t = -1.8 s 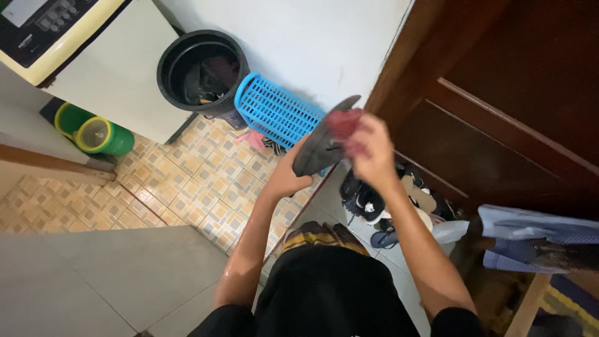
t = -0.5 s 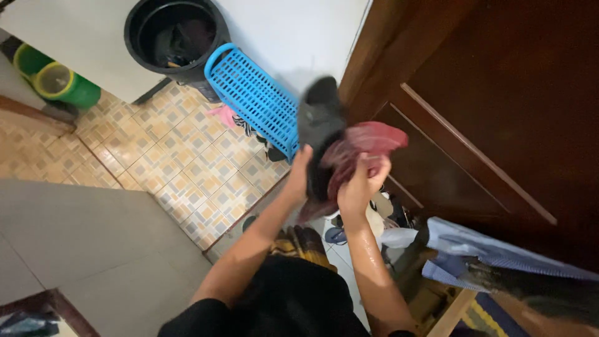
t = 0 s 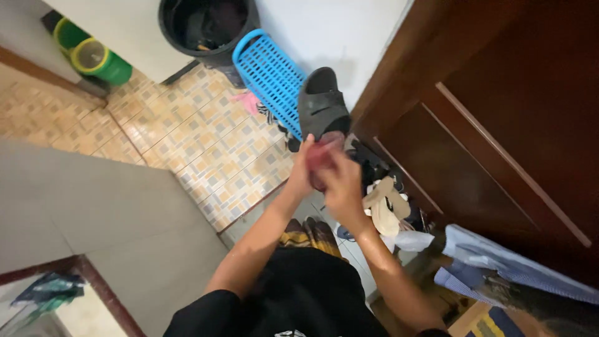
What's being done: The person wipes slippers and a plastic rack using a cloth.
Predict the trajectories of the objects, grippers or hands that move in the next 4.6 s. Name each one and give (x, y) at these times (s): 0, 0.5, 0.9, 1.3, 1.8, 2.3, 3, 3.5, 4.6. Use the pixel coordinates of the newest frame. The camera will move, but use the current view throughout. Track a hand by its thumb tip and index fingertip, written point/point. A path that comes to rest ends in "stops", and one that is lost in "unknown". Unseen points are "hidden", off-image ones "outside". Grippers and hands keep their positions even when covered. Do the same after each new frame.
dark gray slipper: (323, 124) (257, 113) (247, 85) (290, 92) (293, 115) (322, 105) (344, 141) (344, 120) (341, 117)
red checked cloth: (325, 156) (278, 133) (275, 114) (275, 122) (320, 118) (288, 113) (371, 137) (323, 125) (355, 144)
left hand: (308, 135)/(338, 143) (244, 123)/(271, 118) (235, 100)/(272, 101) (270, 104)/(292, 116) (284, 141)/(283, 106) (285, 153)/(282, 103) (322, 165)/(340, 130) (311, 158)/(316, 116) (317, 131)/(330, 122)
right hand: (329, 180)/(318, 163) (280, 151)/(279, 135) (279, 132)/(278, 115) (262, 148)/(265, 124) (295, 136)/(299, 126) (293, 138)/(299, 137) (371, 142)/(375, 132) (327, 151)/(324, 140) (346, 152)/(355, 145)

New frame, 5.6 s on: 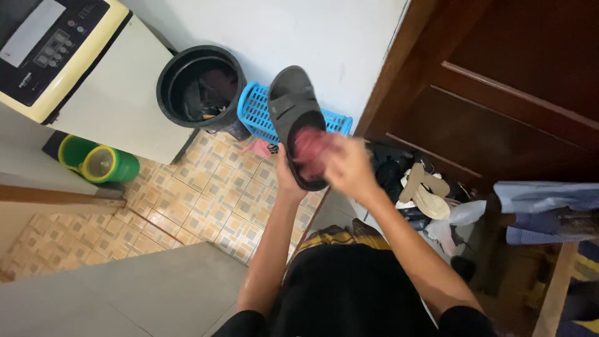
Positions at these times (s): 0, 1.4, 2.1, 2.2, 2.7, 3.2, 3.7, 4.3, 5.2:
dark gray slipper: (299, 125) (442, 136) (445, 123) (443, 123) (395, 122) (345, 138) (353, 106) (428, 110) (324, 157)
red checked cloth: (314, 150) (489, 147) (446, 147) (430, 151) (377, 130) (371, 111) (355, 142) (459, 130) (357, 182)
left hand: (280, 147)/(309, 139) (420, 153)/(447, 153) (435, 170)/(414, 140) (433, 172)/(404, 138) (374, 170)/(351, 121) (337, 169)/(326, 137) (343, 134)/(350, 123) (418, 150)/(429, 144) (334, 181)/(349, 162)
right hand: (325, 163)/(322, 150) (489, 164)/(493, 154) (461, 165)/(458, 156) (458, 154)/(456, 144) (381, 158)/(381, 144) (374, 129)/(373, 123) (378, 153)/(376, 143) (462, 141)/(471, 131) (382, 181)/(377, 175)

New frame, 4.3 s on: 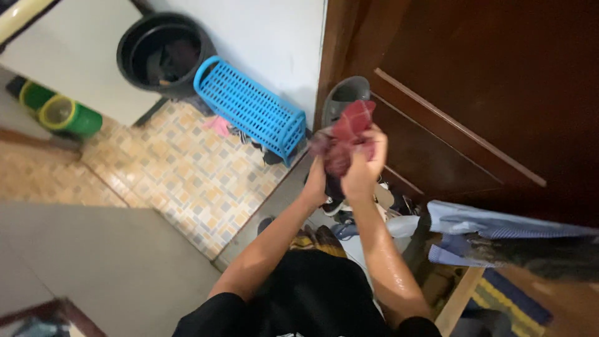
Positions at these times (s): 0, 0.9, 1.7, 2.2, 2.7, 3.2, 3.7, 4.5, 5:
dark gray slipper: (337, 117) (231, 149) (154, 135) (148, 108) (177, 131) (218, 141) (302, 133) (350, 179) (357, 170)
red checked cloth: (346, 137) (252, 176) (158, 150) (123, 143) (199, 122) (253, 112) (290, 157) (378, 156) (392, 158)
left hand: (322, 153)/(339, 149) (238, 173)/(258, 157) (146, 163)/(171, 144) (158, 150)/(147, 129) (172, 155)/(167, 130) (209, 165)/(211, 142) (285, 171)/(277, 136) (353, 199)/(346, 166) (341, 198)/(344, 162)
right hand: (349, 147)/(355, 138) (277, 177)/(273, 171) (169, 147)/(160, 135) (137, 139)/(134, 137) (205, 105)/(201, 85) (271, 107)/(272, 93) (276, 175)/(271, 170) (384, 168)/(392, 160) (380, 167)/(391, 160)

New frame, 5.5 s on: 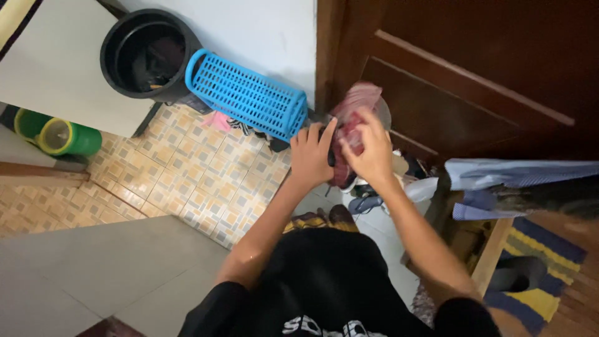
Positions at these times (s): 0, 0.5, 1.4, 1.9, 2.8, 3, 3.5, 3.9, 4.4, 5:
dark gray slipper: (356, 131) (299, 136) (281, 101) (333, 104) (294, 136) (263, 136) (211, 157) (192, 132) (174, 98) (216, 79)
red checked cloth: (354, 128) (315, 109) (272, 121) (333, 117) (315, 157) (277, 163) (219, 170) (169, 162) (170, 79) (223, 36)
left hand: (334, 161)/(335, 121) (290, 163)/(282, 123) (266, 128)/(285, 122) (320, 136)/(337, 125) (286, 163)/(314, 149) (290, 171)/(276, 146) (203, 187)/(209, 164) (190, 163)/(193, 141) (204, 135)/(172, 112) (222, 123)/(204, 96)
right hand: (348, 138)/(360, 127) (321, 117)/(322, 106) (295, 143)/(284, 121) (355, 149)/(346, 141) (320, 164)/(312, 150) (276, 196)/(270, 170) (213, 192)/(208, 188) (179, 185)/(171, 188) (185, 92)/(161, 73) (224, 43)/(211, 30)

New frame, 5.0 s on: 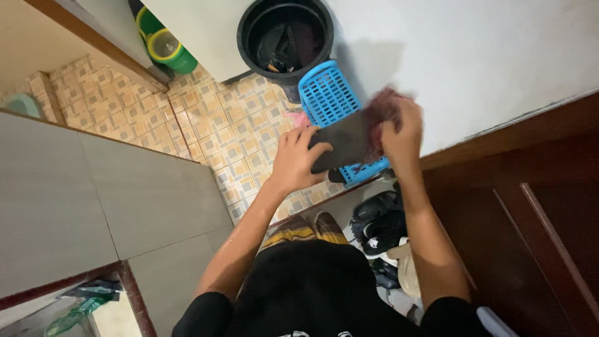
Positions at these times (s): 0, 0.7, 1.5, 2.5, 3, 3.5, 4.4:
dark gray slipper: (348, 140) (357, 116) (333, 99) (302, 97) (352, 126) (358, 122) (297, 137)
red checked cloth: (385, 117) (370, 137) (320, 115) (301, 133) (385, 142) (379, 143) (331, 134)
left hand: (323, 176)/(329, 149) (336, 139)/(338, 122) (310, 136)/(317, 100) (288, 127)/(295, 103) (325, 143)/(337, 124) (342, 136)/(350, 136) (289, 159)/(281, 142)
right hand: (381, 122)/(380, 106) (363, 142)/(372, 134) (345, 125)/(342, 120) (318, 145)/(321, 131) (380, 149)/(392, 138) (393, 140)/(393, 124) (330, 143)/(331, 132)

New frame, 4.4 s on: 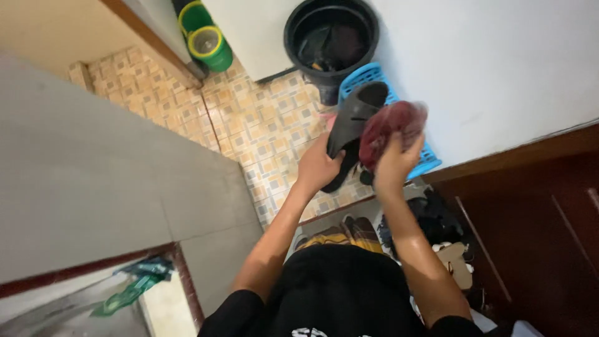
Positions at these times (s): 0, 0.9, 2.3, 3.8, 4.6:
dark gray slipper: (352, 133) (295, 146) (336, 105) hidden hidden
red checked cloth: (390, 131) (300, 173) (395, 129) (399, 153) (364, 99)
left hand: (342, 154)/(335, 137) (291, 171)/(277, 153) (328, 116)/(322, 109) (370, 113)/(372, 108) (367, 89)/(376, 83)
right hand: (389, 140)/(391, 128) (296, 190)/(299, 176) (348, 127)/(358, 118) (385, 155)/(399, 158) (356, 106)/(357, 102)

